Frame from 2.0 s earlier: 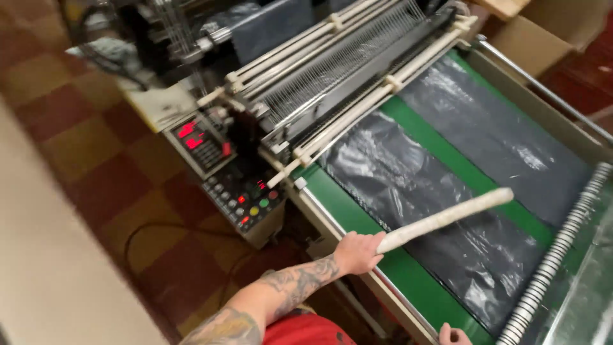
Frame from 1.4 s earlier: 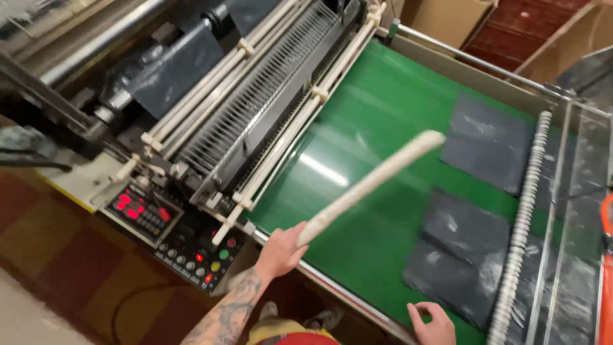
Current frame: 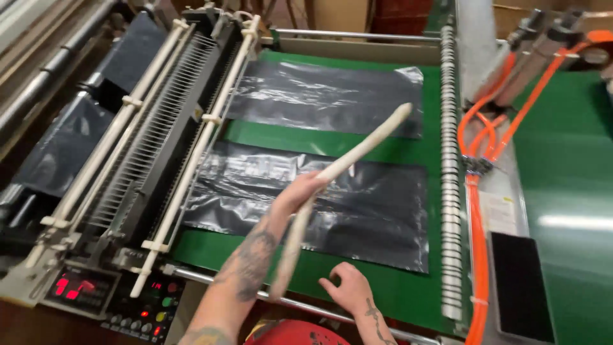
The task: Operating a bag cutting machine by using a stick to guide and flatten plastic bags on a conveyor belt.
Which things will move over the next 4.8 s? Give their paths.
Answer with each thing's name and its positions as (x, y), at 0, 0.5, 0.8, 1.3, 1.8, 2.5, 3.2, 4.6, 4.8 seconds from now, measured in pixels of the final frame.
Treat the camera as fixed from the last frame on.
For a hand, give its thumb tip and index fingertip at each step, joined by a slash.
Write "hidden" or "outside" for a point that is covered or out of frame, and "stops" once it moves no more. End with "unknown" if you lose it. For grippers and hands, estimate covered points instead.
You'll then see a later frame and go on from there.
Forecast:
long bent white stick: (321, 180) (251, 227) (253, 234) (208, 204) (317, 155) (244, 210) (208, 170) (205, 209) (203, 173)
left hand: (326, 183)/(327, 185) (245, 264)/(234, 245) (245, 266)/(237, 247) (214, 222)/(203, 207) (309, 162)/(315, 154) (239, 238)/(234, 218) (216, 179)/(207, 168) (205, 236)/(193, 220) (210, 190)/(194, 175)
right hand: (321, 278)/(332, 279) (342, 265)/(355, 249) (343, 266)/(355, 250) (342, 267)/(353, 253) (343, 265)/(349, 257) (338, 262)/(351, 249) stops

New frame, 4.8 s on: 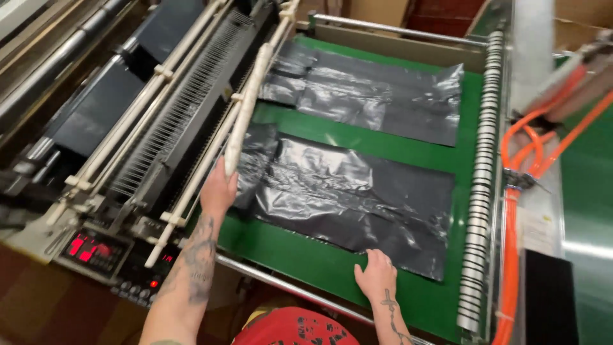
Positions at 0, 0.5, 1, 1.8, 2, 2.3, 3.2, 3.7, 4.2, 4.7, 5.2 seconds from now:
long bent white stick: (233, 158) (395, 186) (285, 201) (277, 139) (353, 163) (375, 174) (218, 161) (365, 168) (286, 192) (221, 193) (290, 142)
left hand: (238, 176)/(224, 159) (400, 186)/(397, 177) (278, 224)/(275, 202) (284, 151)/(273, 143) (361, 160)/(348, 148) (387, 173)/(381, 163) (226, 180)/(210, 165) (366, 163)/(367, 160) (288, 198)/(289, 189) (226, 213)/(211, 197) (297, 145)/(289, 135)
right hand: (358, 266)/(369, 251) (365, 270)/(368, 261) (360, 265)/(369, 254) (360, 267)/(366, 256) (361, 268)/(366, 259) (362, 263)/(366, 262) (359, 266)/(367, 256) (356, 275)/(363, 262) (360, 262)/(368, 250) (357, 265)/(368, 253) (358, 262)/(359, 260)

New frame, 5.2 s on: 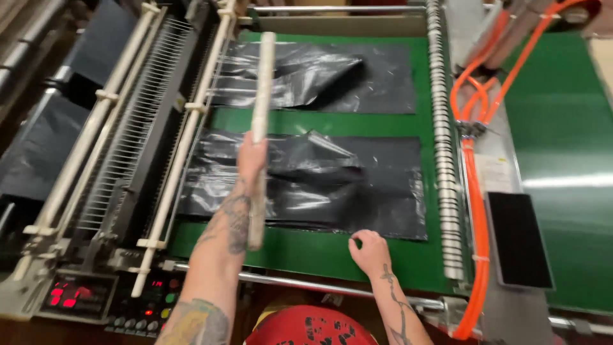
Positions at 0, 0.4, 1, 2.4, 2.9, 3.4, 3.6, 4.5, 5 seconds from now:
long bent white stick: (259, 139) (344, 154) (215, 206) (270, 177) (204, 190) (293, 147) (351, 147) (200, 183) (253, 141)
left hand: (266, 140)/(256, 132) (352, 145)/(350, 144) (219, 231)/(204, 215) (267, 193)/(262, 178) (215, 215)/(195, 203) (299, 144)/(290, 138) (353, 144)/(352, 142) (212, 206)/(193, 193) (258, 147)/(252, 137)
right hand: (351, 241)/(351, 240) (350, 243)/(352, 241) (354, 241)/(361, 232) (355, 245)/(362, 235) (353, 244)/(360, 234) (354, 243)/(359, 235) (355, 242)/(361, 237) (357, 242)/(365, 228) (352, 282)/(362, 273)

